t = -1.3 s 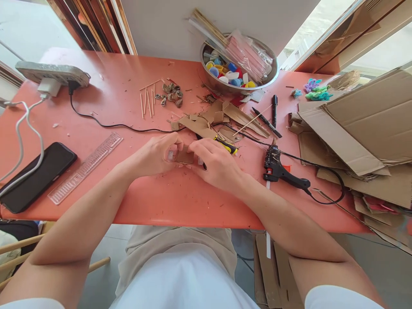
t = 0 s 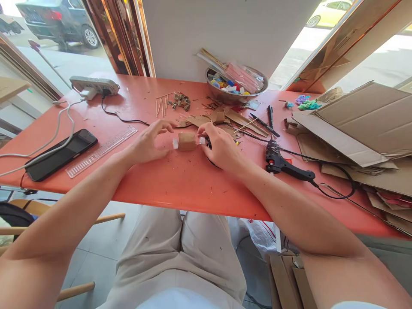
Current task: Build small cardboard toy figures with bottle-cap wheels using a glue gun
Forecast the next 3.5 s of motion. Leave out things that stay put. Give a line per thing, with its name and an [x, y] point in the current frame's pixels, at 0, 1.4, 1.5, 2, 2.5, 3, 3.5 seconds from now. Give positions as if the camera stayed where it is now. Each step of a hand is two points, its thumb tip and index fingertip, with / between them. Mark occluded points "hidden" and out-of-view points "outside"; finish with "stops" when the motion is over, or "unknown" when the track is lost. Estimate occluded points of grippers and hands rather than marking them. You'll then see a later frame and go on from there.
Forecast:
left hand: [170, 148]/[172, 134] [170, 133]/[173, 127] [173, 133]/[173, 129] [174, 150]/[178, 135] [169, 148]/[172, 141] [174, 147]/[175, 134] [172, 143]/[177, 137]
right hand: [198, 145]/[193, 137] [188, 143]/[188, 139] [194, 139]/[192, 139] [196, 148]/[185, 137] [193, 148]/[185, 137] [189, 149]/[184, 136] [188, 146]/[183, 139]

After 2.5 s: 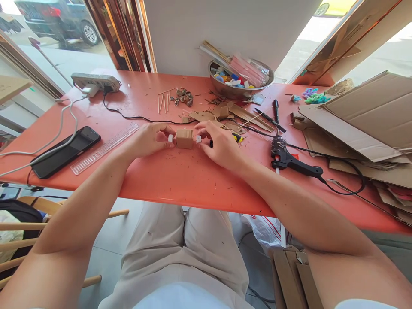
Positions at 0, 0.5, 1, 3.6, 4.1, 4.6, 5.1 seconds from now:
cardboard toy with white cap wheels: [184, 138] [185, 138] [184, 138] [182, 131] [185, 128] stops
small folded cardboard piece: [221, 112] [221, 112] [221, 112] [221, 112] [221, 112] [234, 106] [245, 92]
left hand: [172, 144]/[175, 137] [177, 144]/[178, 130] [175, 139]/[180, 134] [182, 133]/[180, 119] [177, 123]/[176, 114] [174, 117]/[173, 111] [191, 82]/[194, 88]

